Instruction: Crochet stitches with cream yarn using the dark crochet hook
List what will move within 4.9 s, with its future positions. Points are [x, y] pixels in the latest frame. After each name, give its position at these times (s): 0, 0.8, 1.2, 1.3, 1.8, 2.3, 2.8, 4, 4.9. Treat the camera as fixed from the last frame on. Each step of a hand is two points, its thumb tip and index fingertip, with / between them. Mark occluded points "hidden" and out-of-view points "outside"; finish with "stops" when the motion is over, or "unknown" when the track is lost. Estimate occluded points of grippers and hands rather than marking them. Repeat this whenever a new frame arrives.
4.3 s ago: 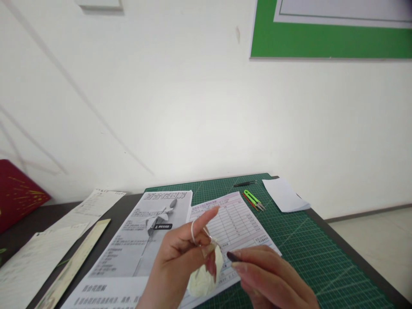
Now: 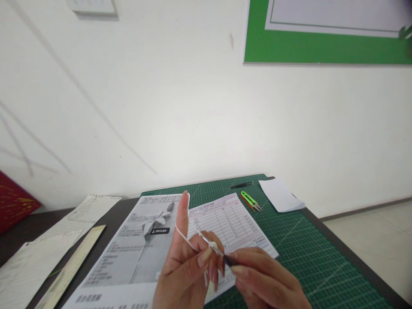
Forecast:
dark crochet hook: [232, 263] [228, 272] [247, 264] [247, 260] [251, 253] [253, 253] [247, 236] stops
cream yarn crochet piece: [214, 249] [213, 252] [209, 259] [207, 257] [205, 260] [204, 262] [215, 259] [213, 250] [208, 248]
left hand: [203, 244]/[182, 198] [205, 249]/[194, 198] [200, 258]/[195, 198] [200, 258]/[195, 198] [196, 257]/[193, 197] [196, 258]/[202, 199] [209, 262]/[192, 206] [207, 262]/[220, 262] [200, 261]/[220, 258]
right hand: [242, 289]/[247, 279] [229, 297]/[221, 288] [246, 275]/[242, 266] [248, 271]/[245, 262] [253, 262]/[251, 251] [256, 260]/[254, 251] [250, 230]/[245, 229] [245, 224]/[238, 234] [249, 223]/[242, 237]

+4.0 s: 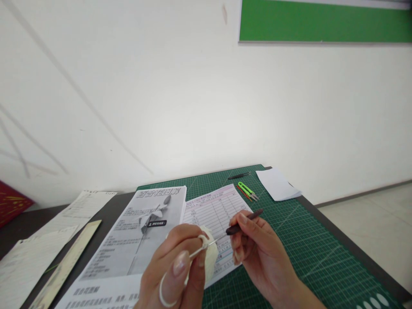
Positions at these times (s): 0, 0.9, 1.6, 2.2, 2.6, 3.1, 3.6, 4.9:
dark crochet hook: [236, 228] [238, 229] [251, 233] [257, 234] [236, 230] [234, 230] [235, 227] [235, 226]
cream yarn crochet piece: [204, 243] [199, 241] [198, 238] [208, 241] [210, 242] [207, 240] [214, 233] [217, 234]
left hand: [199, 255]/[211, 255] [192, 254]/[210, 251] [198, 250]/[188, 250] [203, 239]/[190, 192] [208, 243]/[199, 192] [206, 240]/[200, 198] [204, 234]/[204, 202] [219, 227]/[204, 193]
right hand: [238, 215]/[232, 226] [242, 213]/[236, 228] [253, 223]/[248, 235] [257, 230]/[250, 233] [239, 225]/[234, 231] [238, 222]/[231, 229] [239, 221]/[233, 224] [223, 229]/[217, 221]

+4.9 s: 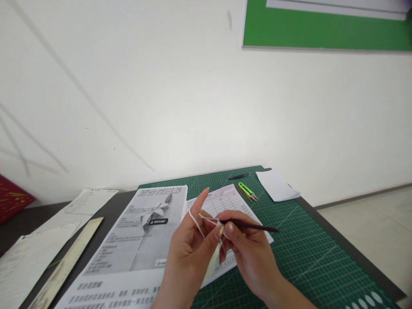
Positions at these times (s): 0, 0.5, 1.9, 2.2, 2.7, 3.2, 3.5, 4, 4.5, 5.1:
dark crochet hook: [237, 223] [239, 228] [226, 230] [233, 229] [236, 227] [253, 241] [255, 240] [242, 258] [248, 232] [233, 228]
cream yarn crochet piece: [220, 230] [222, 237] [209, 244] [211, 242] [213, 239] [210, 229] [211, 227] [212, 230] [211, 229] [225, 238]
left hand: [222, 224]/[207, 191] [217, 229]/[205, 188] [204, 240]/[197, 186] [203, 239]/[190, 185] [205, 238]/[187, 188] [205, 225]/[169, 183] [204, 226]/[170, 184] [206, 228]/[165, 187] [201, 227]/[164, 185] [214, 236]/[183, 188]
right hand: [226, 225]/[220, 218] [227, 232]/[225, 226] [233, 228]/[233, 225] [241, 222]/[241, 232] [240, 219]/[237, 226] [242, 238]/[240, 235] [242, 239]/[239, 232] [231, 255]/[226, 243] [244, 231]/[241, 224] [233, 227]/[225, 226]

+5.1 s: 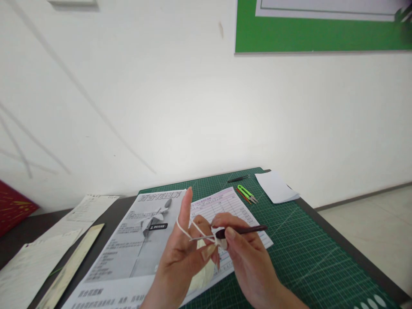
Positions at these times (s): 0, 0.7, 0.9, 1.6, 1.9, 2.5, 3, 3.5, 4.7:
dark crochet hook: [228, 233] [226, 228] [224, 230] [228, 235] [236, 228] [222, 228] [226, 224] [229, 223] [233, 220]
cream yarn crochet piece: [220, 242] [222, 243] [225, 248] [227, 244] [233, 246] [221, 249] [225, 243] [228, 241] [226, 238]
left hand: [208, 241]/[180, 194] [213, 239]/[187, 192] [213, 242]/[191, 191] [194, 236]/[186, 190] [143, 197]/[150, 197] [181, 204]/[193, 198] [180, 202]/[195, 200] [175, 203]/[189, 196] [207, 251]/[218, 199]
right hand: [228, 231]/[220, 230] [225, 223]/[214, 226] [224, 223]/[210, 230] [229, 238]/[225, 239] [233, 233]/[228, 232] [216, 239]/[209, 236] [221, 235]/[215, 232] [224, 231]/[219, 230] [226, 232]/[217, 227]

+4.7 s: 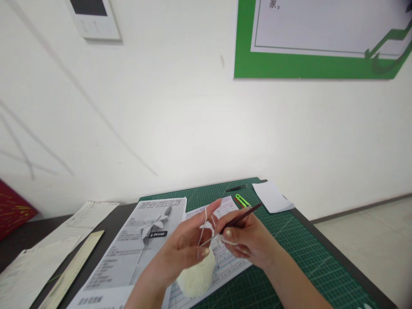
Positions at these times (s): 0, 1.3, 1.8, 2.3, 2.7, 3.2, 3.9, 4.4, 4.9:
dark crochet hook: [232, 224] [220, 223] [225, 220] [242, 231] [230, 249] [221, 238] [230, 239] [239, 236] [246, 236]
cream yarn crochet piece: [225, 239] [203, 235] [208, 233] [204, 227] [205, 233] [205, 254] [207, 266] [205, 269] [203, 266]
left hand: [209, 251]/[219, 206] [209, 233]/[208, 199] [204, 233]/[194, 196] [202, 224]/[180, 191] [202, 234]/[185, 192] [195, 257]/[195, 201] [200, 269]/[205, 209] [201, 271]/[209, 210] [200, 267]/[209, 209]
right hand: [226, 234]/[218, 231] [219, 226]/[218, 223] [229, 216]/[226, 214] [234, 234]/[231, 224] [225, 251]/[219, 245] [231, 236]/[225, 234] [244, 226]/[237, 235] [251, 225]/[243, 234] [256, 232]/[247, 240]

